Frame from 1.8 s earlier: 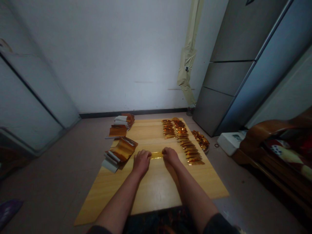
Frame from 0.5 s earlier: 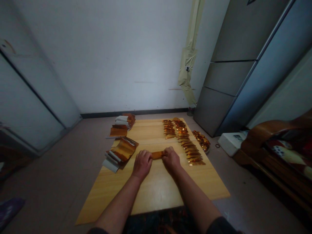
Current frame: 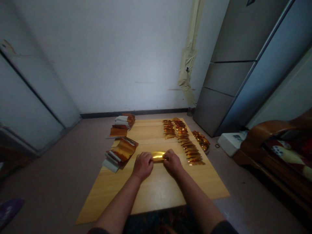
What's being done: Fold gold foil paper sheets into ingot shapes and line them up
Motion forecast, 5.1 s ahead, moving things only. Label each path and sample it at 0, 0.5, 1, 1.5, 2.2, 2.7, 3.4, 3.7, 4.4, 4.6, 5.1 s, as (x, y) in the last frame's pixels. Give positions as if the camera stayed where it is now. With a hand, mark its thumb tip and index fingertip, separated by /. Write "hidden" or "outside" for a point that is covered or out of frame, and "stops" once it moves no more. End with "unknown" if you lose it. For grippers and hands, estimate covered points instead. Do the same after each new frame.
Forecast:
right hand: (166, 161)/(163, 159) (166, 161)/(163, 161) (164, 162)/(162, 161) (165, 159)/(165, 164) (163, 155)/(164, 156) (164, 155)/(164, 155) (162, 153)/(160, 153) (162, 155)/(161, 155) (162, 158)/(161, 156) (165, 157)/(162, 156) (164, 154)/(162, 154)

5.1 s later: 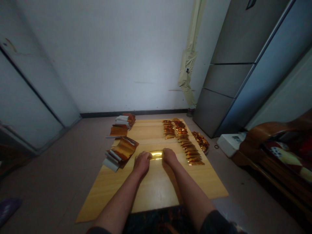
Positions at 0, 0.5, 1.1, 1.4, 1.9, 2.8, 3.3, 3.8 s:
gold foil paper sheet: (156, 155) (156, 154) (156, 156) (157, 156) (155, 158) (157, 162) stops
left hand: (147, 159)/(152, 158) (151, 156)/(151, 158) (150, 158)/(152, 153) (150, 159)/(152, 155) (149, 160)/(151, 154) (151, 169)/(155, 165) (154, 168)/(156, 164) (154, 167)/(155, 164)
right hand: (164, 154)/(162, 154) (160, 155)/(162, 152) (164, 158)/(162, 150) (164, 158)/(162, 151) (162, 162)/(161, 158) (165, 169)/(164, 168) (164, 164)/(164, 166) (163, 159)/(162, 155)

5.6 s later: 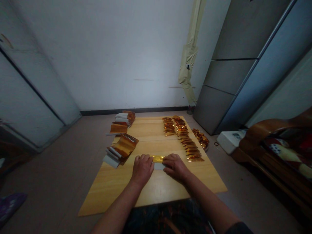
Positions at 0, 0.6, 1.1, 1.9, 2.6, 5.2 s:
left hand: (153, 162)/(153, 159) (156, 163)/(158, 166) (158, 166)/(159, 167) (156, 168)/(160, 166) (157, 171)/(161, 167) (156, 164)/(158, 163)
right hand: (164, 168)/(164, 168) (162, 166)/(161, 165) (163, 167)/(161, 164) (161, 161)/(162, 163) (166, 162)/(163, 163) unknown

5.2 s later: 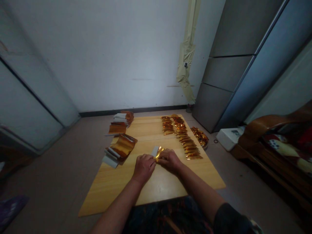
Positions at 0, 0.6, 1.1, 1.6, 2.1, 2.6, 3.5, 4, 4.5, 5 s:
left hand: (155, 163)/(157, 162) (152, 166)/(157, 162) (151, 166)/(157, 162) (153, 170)/(157, 160) (154, 170)/(157, 163) (154, 170)/(157, 163) (154, 170)/(157, 163) (154, 170)/(157, 163) (154, 170)/(157, 163) (153, 167)/(155, 164)

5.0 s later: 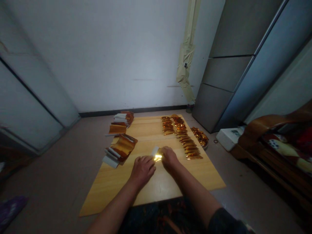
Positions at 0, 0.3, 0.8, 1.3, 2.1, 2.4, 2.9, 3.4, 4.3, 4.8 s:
left hand: (154, 167)/(155, 164) (150, 159)/(150, 158) (151, 160)/(152, 161) (153, 162)/(153, 163) (153, 166)/(155, 163) (152, 166)/(156, 161) (152, 167)/(156, 161) (153, 167)/(156, 161) (152, 168)/(155, 166) (153, 168)/(154, 166)
right hand: (163, 156)/(159, 157) (159, 163)/(158, 166) (158, 166)/(159, 167) (159, 165)/(159, 164) (160, 158)/(161, 159) (161, 157)/(161, 158) stops

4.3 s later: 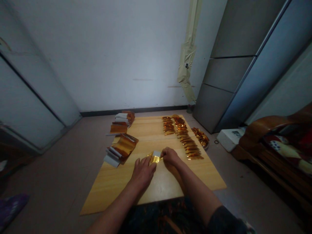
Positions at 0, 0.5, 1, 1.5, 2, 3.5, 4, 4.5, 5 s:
left hand: (153, 168)/(155, 166) (153, 168)/(155, 166) (153, 159)/(154, 156) (151, 161)/(154, 160) (151, 164)/(155, 161) (154, 164)/(155, 157) (153, 164)/(154, 162) (154, 162)/(154, 161) (154, 160)/(155, 161)
right hand: (164, 158)/(161, 157) (162, 158)/(160, 156) (160, 166)/(159, 169) (160, 167)/(158, 166) (156, 164)/(155, 167) (157, 160)/(156, 162) (161, 161)/(160, 160) (163, 161)/(160, 161) (156, 165)/(156, 165)

